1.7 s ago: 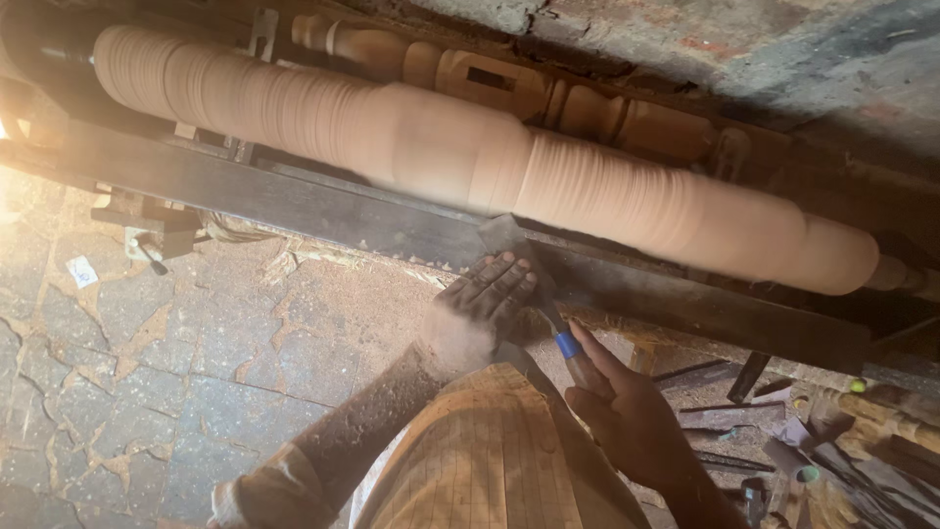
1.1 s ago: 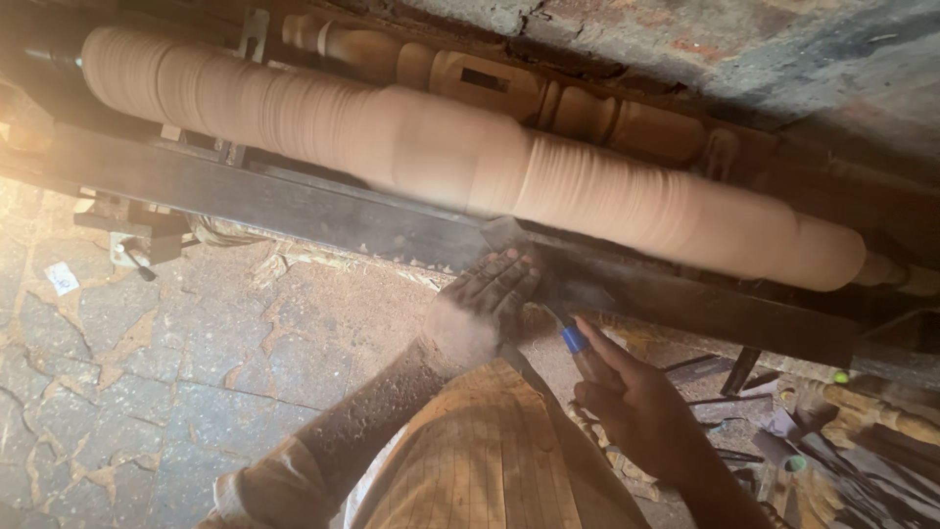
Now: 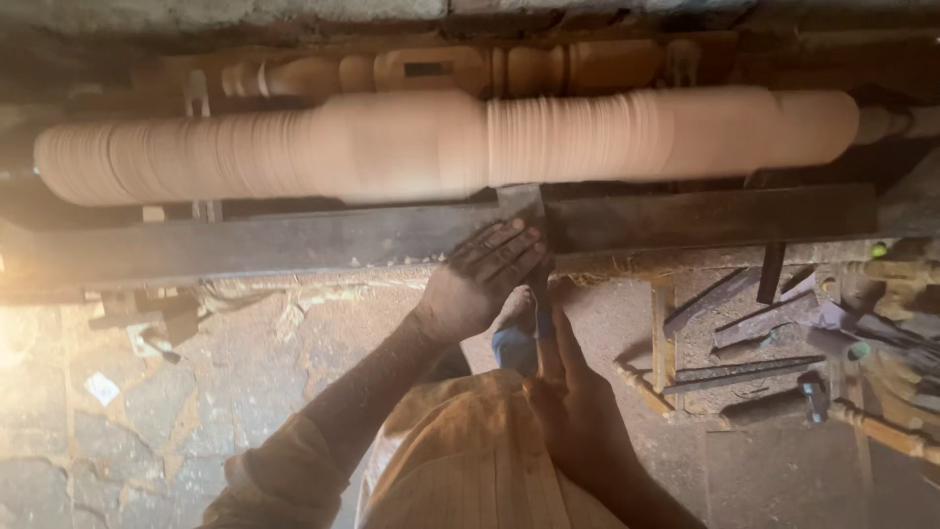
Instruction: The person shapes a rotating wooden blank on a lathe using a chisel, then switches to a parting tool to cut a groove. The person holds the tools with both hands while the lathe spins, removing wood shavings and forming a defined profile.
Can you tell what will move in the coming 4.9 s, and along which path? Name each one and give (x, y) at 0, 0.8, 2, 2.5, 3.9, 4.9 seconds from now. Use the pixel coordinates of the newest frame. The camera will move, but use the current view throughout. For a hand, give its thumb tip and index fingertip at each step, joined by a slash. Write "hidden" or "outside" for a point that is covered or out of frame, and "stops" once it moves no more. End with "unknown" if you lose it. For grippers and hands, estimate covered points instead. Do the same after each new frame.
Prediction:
wide flat chisel with blue-taped wooden handle: (542, 298) (525, 292) (515, 292) (588, 410) (622, 365) (540, 296)
left hand: (523, 285)/(540, 246) (498, 275)/(526, 244) (499, 261)/(516, 246) (573, 389)/(582, 382) (617, 361)/(612, 358) (514, 281)/(539, 245)
right hand: (530, 376)/(561, 299) (500, 385)/(517, 340) (499, 367)/(536, 299) (636, 465)/(620, 444) (732, 360)/(704, 350) (527, 380)/(545, 318)

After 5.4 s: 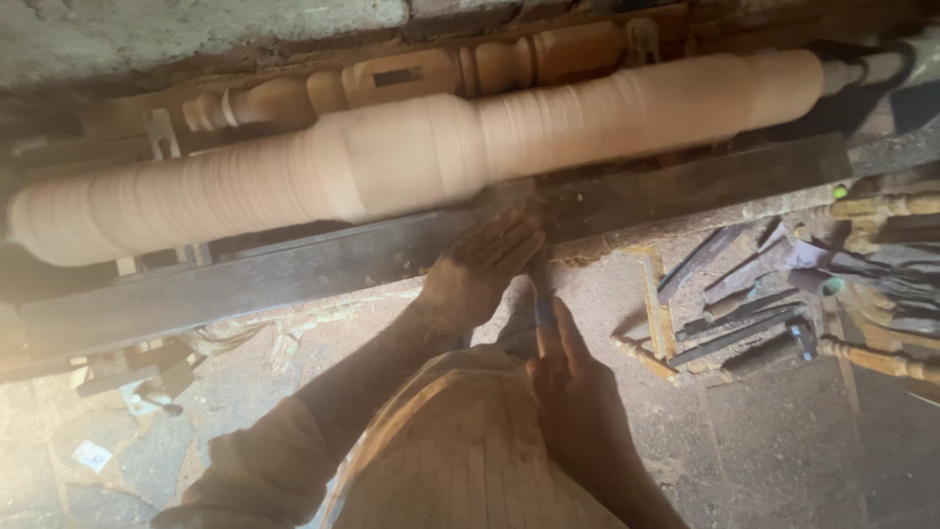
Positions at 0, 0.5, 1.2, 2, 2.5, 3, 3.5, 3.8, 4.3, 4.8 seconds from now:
wide flat chisel with blue-taped wooden handle: (540, 288) (566, 283) (539, 285) (553, 282) (592, 271) (615, 268) (624, 269) (631, 266) (637, 261) (637, 261)
left hand: (515, 265)/(540, 235) (527, 266)/(558, 231) (512, 273)/(533, 235) (526, 267)/(547, 233) (564, 259)/(588, 222) (586, 254)/(608, 219) (595, 252)/(621, 217) (599, 261)/(623, 220) (616, 250)/(633, 209) (611, 242)/(624, 211)
right hand: (539, 360)/(550, 307) (563, 355)/(586, 301) (536, 364)/(565, 295) (550, 360)/(577, 303) (592, 344)/(613, 295) (616, 341)/(634, 282) (625, 343)/(643, 288) (618, 348)/(639, 302) (647, 343)/(650, 278) (652, 335)/(659, 272)

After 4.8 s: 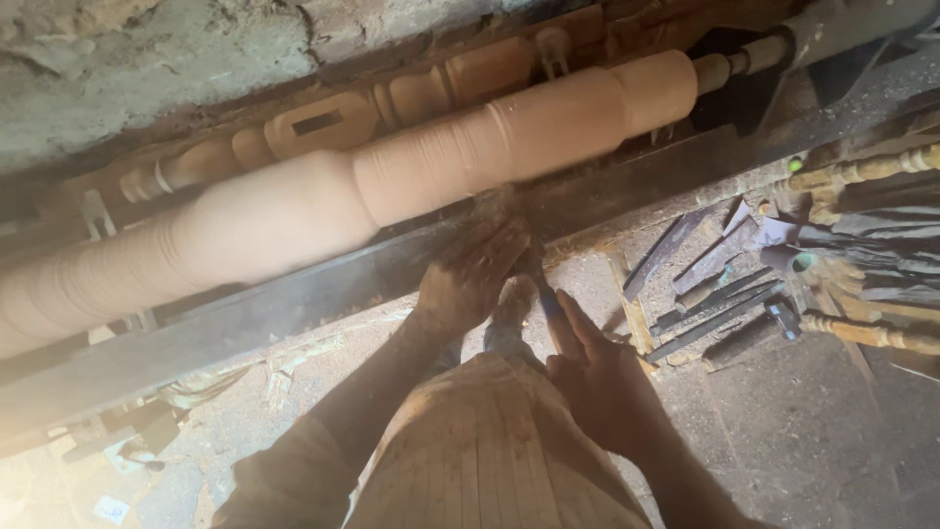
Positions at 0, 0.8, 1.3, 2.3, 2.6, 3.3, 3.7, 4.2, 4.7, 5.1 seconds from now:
wide flat chisel with blue-taped wooden handle: (540, 281) (562, 297) (550, 287) (535, 286) (529, 287) (538, 287) (528, 287) (542, 291) (541, 282) (549, 279)
left hand: (518, 264)/(523, 233) (534, 280)/(555, 244) (530, 264)/(554, 227) (525, 268)/(545, 231) (523, 269)/(542, 233) (528, 267)/(549, 232) (522, 272)/(543, 231) (514, 288)/(524, 261) (514, 269)/(526, 233) (526, 278)/(524, 232)
right hand: (555, 356)/(564, 289) (539, 402)/(558, 372) (526, 360)/(553, 304) (507, 372)/(538, 302) (496, 362)/(535, 294) (517, 359)/(541, 298) (498, 359)/(529, 300) (550, 372)/(563, 308) (556, 358)/(566, 293) (569, 354)/(573, 284)

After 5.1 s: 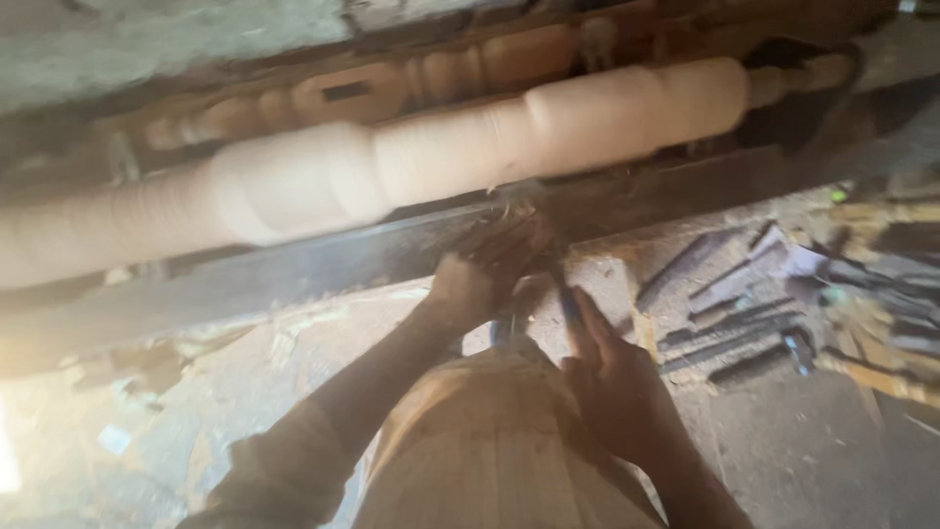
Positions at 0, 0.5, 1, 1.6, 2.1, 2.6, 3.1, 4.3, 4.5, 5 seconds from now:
wide flat chisel with blue-taped wooden handle: (560, 282) (545, 283) (530, 291) (507, 295) (488, 301) (470, 306) (469, 305) (470, 303) (464, 305) (454, 311)
left hand: (536, 278)/(540, 231) (530, 274)/(531, 232) (492, 272)/(519, 236) (477, 282)/(494, 242) (467, 282)/(474, 249) (443, 278)/(458, 251) (442, 275)/(461, 248) (457, 292)/(463, 249) (445, 280)/(459, 247) (433, 272)/(450, 249)
right hand: (569, 362)/(584, 291) (542, 366)/(573, 296) (526, 371)/(559, 301) (506, 378)/(536, 307) (483, 383)/(514, 312) (469, 391)/(497, 323) (458, 381)/(491, 307) (452, 389)/(490, 309) (443, 385)/(481, 307) (444, 388)/(477, 313)

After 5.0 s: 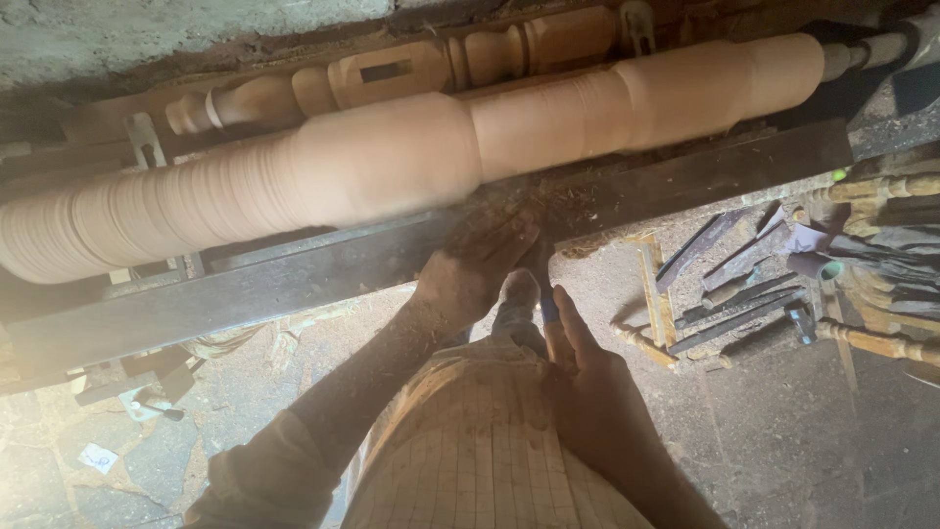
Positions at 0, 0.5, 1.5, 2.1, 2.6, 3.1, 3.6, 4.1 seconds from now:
wide flat chisel with blue-taped wooden handle: (543, 288) (547, 286) (598, 271) (616, 265) (634, 262) (620, 264) (605, 267) (589, 271)
left hand: (512, 251)/(535, 226) (519, 260)/(534, 228) (567, 259)/(588, 214) (598, 258)/(605, 210) (610, 248)/(626, 202) (591, 259)/(608, 206) (575, 254)/(593, 211) (563, 268)/(573, 215)
right hand: (548, 364)/(566, 289) (545, 362)/(568, 286) (605, 344)/(619, 272) (622, 344)/(635, 273) (643, 337)/(655, 272) (627, 345)/(641, 273) (609, 345)/(626, 271) (602, 358)/(610, 279)

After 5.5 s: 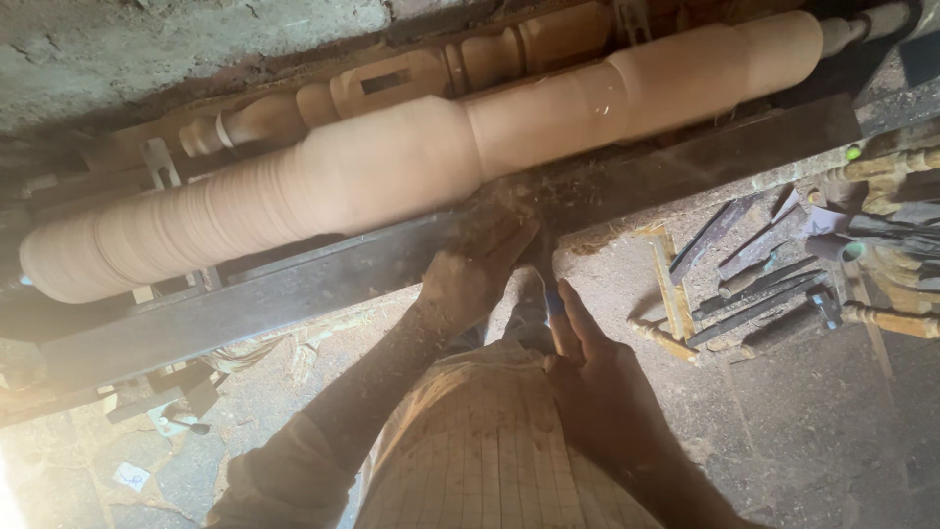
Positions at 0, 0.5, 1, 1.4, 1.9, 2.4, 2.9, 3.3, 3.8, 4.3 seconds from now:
wide flat chisel with blue-taped wooden handle: (548, 278) (540, 282) (557, 272) (573, 262) (607, 249) (714, 287) (764, 243) (827, 153) (544, 309) (371, 343)
left hand: (517, 255)/(534, 222) (511, 255)/(527, 225) (533, 246)/(548, 219) (547, 245)/(562, 212) (587, 236)/(604, 195) (563, 111)/(508, 79) (569, 164)/(572, 120) (565, 311)/(551, 285) (389, 380)/(378, 354) (362, 316)/(360, 293)
right hand: (549, 354)/(567, 267) (547, 362)/(562, 283) (563, 354)/(579, 278) (581, 343)/(596, 266) (615, 327)/(629, 254) (755, 349)/(736, 306) (814, 299)/(782, 264) (848, 190)/(813, 172) (566, 384)/(573, 321) (370, 429)/(395, 352)

